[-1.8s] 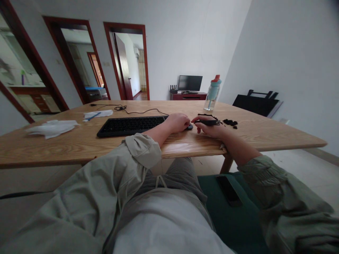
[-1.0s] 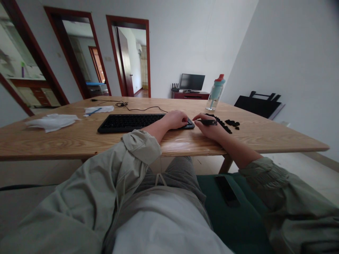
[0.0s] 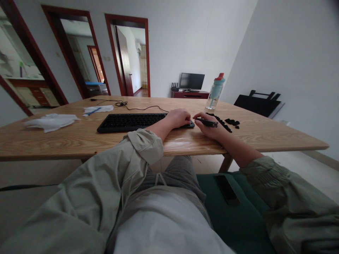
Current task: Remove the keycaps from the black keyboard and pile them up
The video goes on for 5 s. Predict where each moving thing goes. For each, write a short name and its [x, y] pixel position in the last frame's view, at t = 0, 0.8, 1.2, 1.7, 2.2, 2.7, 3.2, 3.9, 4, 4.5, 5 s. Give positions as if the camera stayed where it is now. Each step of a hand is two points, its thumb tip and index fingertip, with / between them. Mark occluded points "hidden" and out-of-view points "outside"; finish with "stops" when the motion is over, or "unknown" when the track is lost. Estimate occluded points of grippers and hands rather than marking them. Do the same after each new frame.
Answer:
black pen-shaped keycap puller tool: [208, 123] [214, 118] [214, 117] [211, 120] [208, 122] [206, 124] [206, 126] [208, 124] [209, 124] [212, 122] [211, 120]
left hand: [190, 122]/[189, 122] [187, 124]/[189, 124] [188, 124]/[190, 124] [191, 123]/[192, 126] [190, 124]/[188, 122] [192, 123]/[193, 123] [183, 119]/[183, 118] [181, 119]/[181, 117] [186, 121]/[186, 118] [188, 122]/[189, 119] [187, 123]/[189, 121]
right hand: [196, 122]/[193, 120] [199, 117]/[196, 119] [198, 118]/[195, 117] [196, 120]/[195, 117] [196, 120]/[195, 118] [194, 122]/[193, 117] [195, 125]/[193, 123] [196, 122]/[194, 120] [196, 123]/[194, 121] [198, 122]/[198, 119] [202, 125]/[195, 121]

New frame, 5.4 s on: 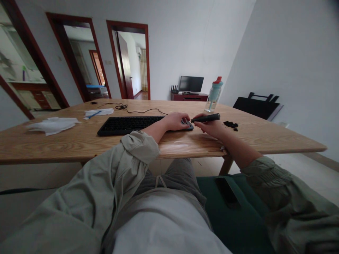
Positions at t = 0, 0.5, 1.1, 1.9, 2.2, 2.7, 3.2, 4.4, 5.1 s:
black pen-shaped keycap puller tool: [207, 119] [170, 97] [141, 103] [146, 110] [146, 109] [146, 101] [193, 104] [170, 116] [171, 116]
left hand: [189, 127]/[190, 123] [161, 104]/[160, 104] [137, 108]/[136, 112] [141, 113]/[139, 117] [142, 114]/[139, 116] [142, 106]/[140, 109] [186, 115]/[182, 120] [167, 119]/[165, 119] [167, 118]/[165, 119]
right hand: [193, 123]/[194, 121] [190, 121]/[186, 115] [192, 130]/[172, 118] [191, 131]/[171, 122] [191, 129]/[173, 122] [188, 116]/[184, 106] [186, 105]/[187, 114] [191, 125]/[189, 126] [192, 124]/[189, 124]

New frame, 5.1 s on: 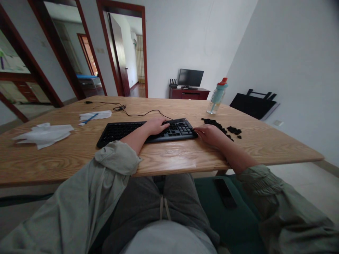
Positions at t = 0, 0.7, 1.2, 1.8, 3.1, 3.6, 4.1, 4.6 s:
black keycap: hidden hidden hidden [190, 132] [197, 148] [203, 145] stops
right hand: [196, 131]/[192, 130] [192, 130]/[191, 126] [192, 128]/[190, 125] [191, 131]/[190, 129] [199, 149]/[195, 146] [198, 133]/[192, 131] [194, 130]/[191, 132] [207, 150]/[202, 147]

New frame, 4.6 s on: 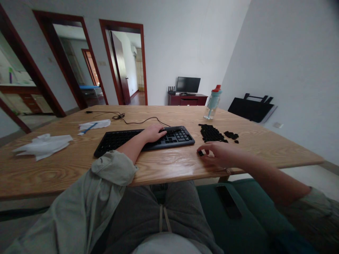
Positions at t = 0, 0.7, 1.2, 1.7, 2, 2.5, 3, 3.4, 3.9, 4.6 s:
black pen-shaped keycap puller tool: [169, 129] [171, 129] [170, 128] [170, 129] [171, 129] [168, 115] [180, 114] [193, 118] [191, 119] hidden
black keycap: [200, 153] [230, 160] [245, 143] [237, 141] [238, 141] [240, 144] stops
left hand: [167, 132]/[165, 132] [167, 132]/[165, 133] [166, 132]/[164, 132] [166, 132]/[165, 132] [166, 133]/[165, 133] [161, 123]/[160, 123] [166, 131]/[164, 126] [159, 131]/[158, 131] [153, 225]/[154, 215] unknown
right hand: [204, 157]/[199, 154] [234, 165]/[230, 168] [248, 145]/[245, 146] [236, 143]/[239, 136] [238, 141]/[239, 136] [184, 117]/[183, 118] [178, 111]/[180, 117] [192, 114]/[190, 119] [190, 114]/[189, 120] unknown

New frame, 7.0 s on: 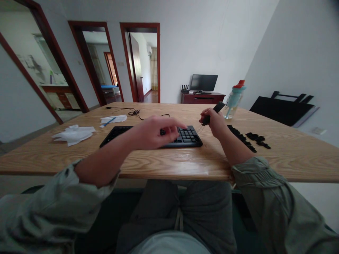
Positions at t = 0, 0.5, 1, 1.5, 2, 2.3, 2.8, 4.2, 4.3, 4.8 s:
black pen-shaped keycap puller tool: [213, 114] [209, 117] [209, 117] [208, 120] [213, 128] [214, 125] [212, 127] [223, 122] stops
left hand: [173, 134]/[181, 128] [134, 123]/[136, 123] [135, 124]/[136, 124] stops
right hand: [204, 113]/[204, 114] [201, 116]/[202, 115] [202, 115]/[204, 116] [201, 121]/[200, 122] [204, 128]/[202, 131] [204, 123]/[204, 127] [201, 125]/[201, 126] [212, 120]/[208, 119] stops

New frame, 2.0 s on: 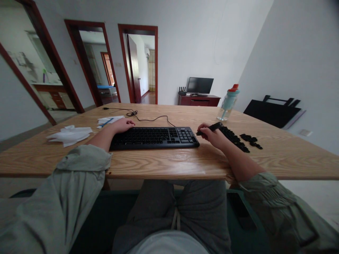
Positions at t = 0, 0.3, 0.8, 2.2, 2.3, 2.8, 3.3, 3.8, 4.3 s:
black pen-shaped keycap puller tool: [210, 129] [211, 126] [209, 128] [219, 124] [219, 124] [218, 124] [221, 123] [220, 123] [211, 127]
right hand: [201, 129]/[199, 132] [202, 125]/[201, 129] [199, 126]/[199, 127] [209, 121]/[205, 120] [209, 121]/[205, 122] [210, 121]/[203, 121] [215, 118]/[209, 122] [216, 114]/[206, 123] [196, 127]/[200, 124]

